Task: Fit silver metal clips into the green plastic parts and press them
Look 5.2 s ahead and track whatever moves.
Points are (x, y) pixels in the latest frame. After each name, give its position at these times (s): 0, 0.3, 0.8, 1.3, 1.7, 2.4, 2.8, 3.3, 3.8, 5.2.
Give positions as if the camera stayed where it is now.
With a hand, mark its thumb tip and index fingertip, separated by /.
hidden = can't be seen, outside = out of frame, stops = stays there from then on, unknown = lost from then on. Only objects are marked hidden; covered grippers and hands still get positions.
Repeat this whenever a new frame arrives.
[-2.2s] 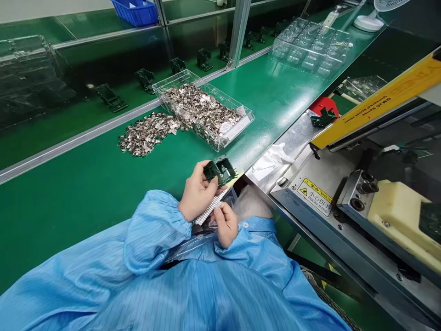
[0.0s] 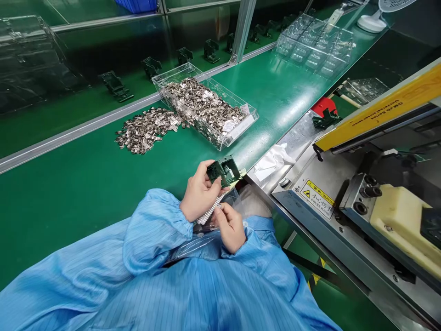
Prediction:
green plastic part: (224, 171) (225, 171) (225, 172) (223, 171) (222, 170) (205, 186) (208, 190) (210, 193) (414, 320) hidden
green plastic part: hidden hidden hidden hidden (440, 229) (440, 229) (440, 229) (440, 229) (440, 229) (290, 208)
left hand: (223, 179)/(218, 165) (223, 180)/(218, 166) (223, 180)/(218, 166) (221, 180)/(217, 165) (224, 180)/(216, 164) (201, 193)/(197, 176) (203, 196)/(201, 179) (205, 198)/(203, 182) (331, 260)/(362, 227) (295, 224)/(305, 201)
right hand: (216, 207)/(215, 218) (216, 206)/(214, 217) (216, 205)/(215, 219) (216, 206)/(210, 217) (216, 214)/(218, 223) (234, 197)/(232, 194) (210, 193)/(210, 193) (216, 193)/(221, 187) outside/(437, 274) unknown

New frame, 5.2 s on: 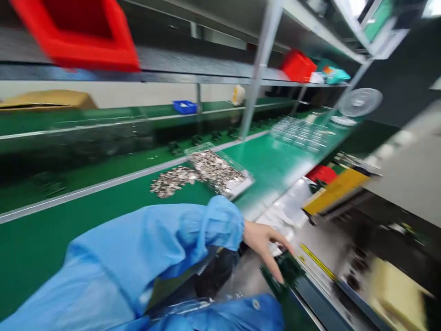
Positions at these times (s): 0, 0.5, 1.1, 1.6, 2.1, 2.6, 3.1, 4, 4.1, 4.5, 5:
green plastic part: (283, 273) (239, 200) (144, 154) (153, 153) stops
green plastic part: hidden (48, 178) (48, 178) (48, 178) (88, 177) (178, 232) (181, 238) (182, 245) (183, 246) (193, 255) (208, 225)
small silver metal clip: hidden hidden hidden hidden (187, 199) (190, 237) hidden hidden hidden hidden hidden
left hand: (280, 285)/(293, 263) (219, 214)/(235, 188) (145, 157)/(134, 149) (73, 188)/(19, 177) (107, 181)/(88, 174) (183, 242)/(181, 220) (180, 245)/(184, 227) (182, 245)/(185, 234) (183, 246)/(185, 235) (193, 256)/(194, 242) (212, 228)/(207, 217)

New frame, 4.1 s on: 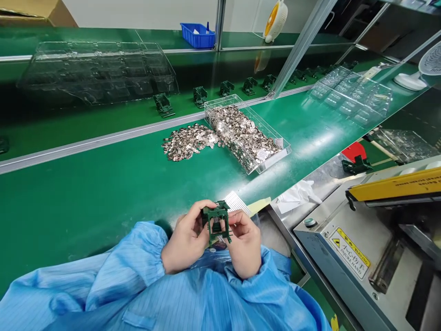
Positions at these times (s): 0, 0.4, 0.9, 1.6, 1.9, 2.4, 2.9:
green plastic part: (216, 222) (229, 233) (244, 203) (243, 202) stops
left hand: (215, 221)/(216, 209) (227, 233)/(227, 217) (250, 207)/(239, 192) (244, 206)/(240, 193) stops
right hand: (220, 220)/(225, 226) (236, 232)/(237, 236) (237, 227)/(231, 237) (239, 228)/(234, 238) (238, 231)/(233, 239) (233, 233)/(231, 239) (243, 231)/(240, 236)

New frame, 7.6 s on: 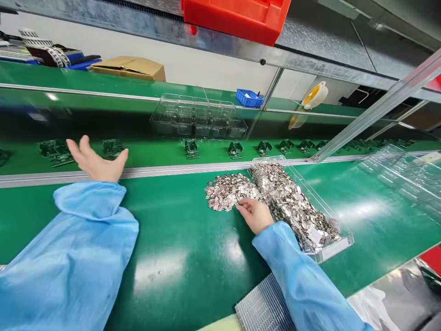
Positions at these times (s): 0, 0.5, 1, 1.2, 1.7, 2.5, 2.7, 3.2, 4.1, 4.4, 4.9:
green plastic part: (112, 148) (112, 148) (112, 148) (182, 223) (252, 297) (249, 305) (249, 308) (247, 312) (273, 278) (273, 274) (279, 287)
right hand: (237, 206)/(237, 206) (243, 225)/(244, 224) outside/(310, 330) outside (271, 329)/(269, 329) (265, 326)/(265, 321) (267, 329)/(264, 324) outside outside outside outside

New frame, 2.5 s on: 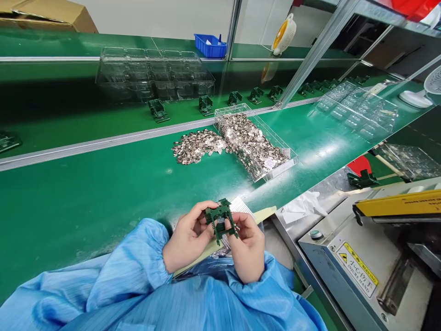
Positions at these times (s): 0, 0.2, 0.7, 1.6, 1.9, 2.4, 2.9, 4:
green plastic part: (221, 220) (222, 221) (221, 225) (242, 202) (243, 200) (246, 205) (251, 212) (252, 217)
left hand: (217, 224)/(219, 209) (220, 226)/(219, 210) (217, 228)/(218, 214) (251, 214)/(244, 196) (249, 210)/(245, 194) (250, 213)/(247, 197) (248, 219)/(251, 204) (259, 227)/(257, 210)
right hand: (225, 221)/(227, 220) (228, 223)/(227, 222) (226, 224)/(227, 226) (250, 242)/(244, 239) (245, 234)/(243, 235) (269, 230)/(266, 230) (259, 221)/(256, 221) (272, 237)/(274, 226)

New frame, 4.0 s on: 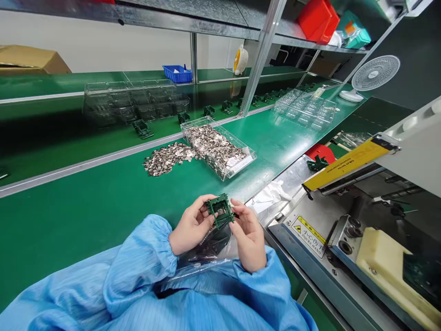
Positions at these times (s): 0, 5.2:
left hand: (219, 214)/(219, 201) (146, 210)/(130, 193)

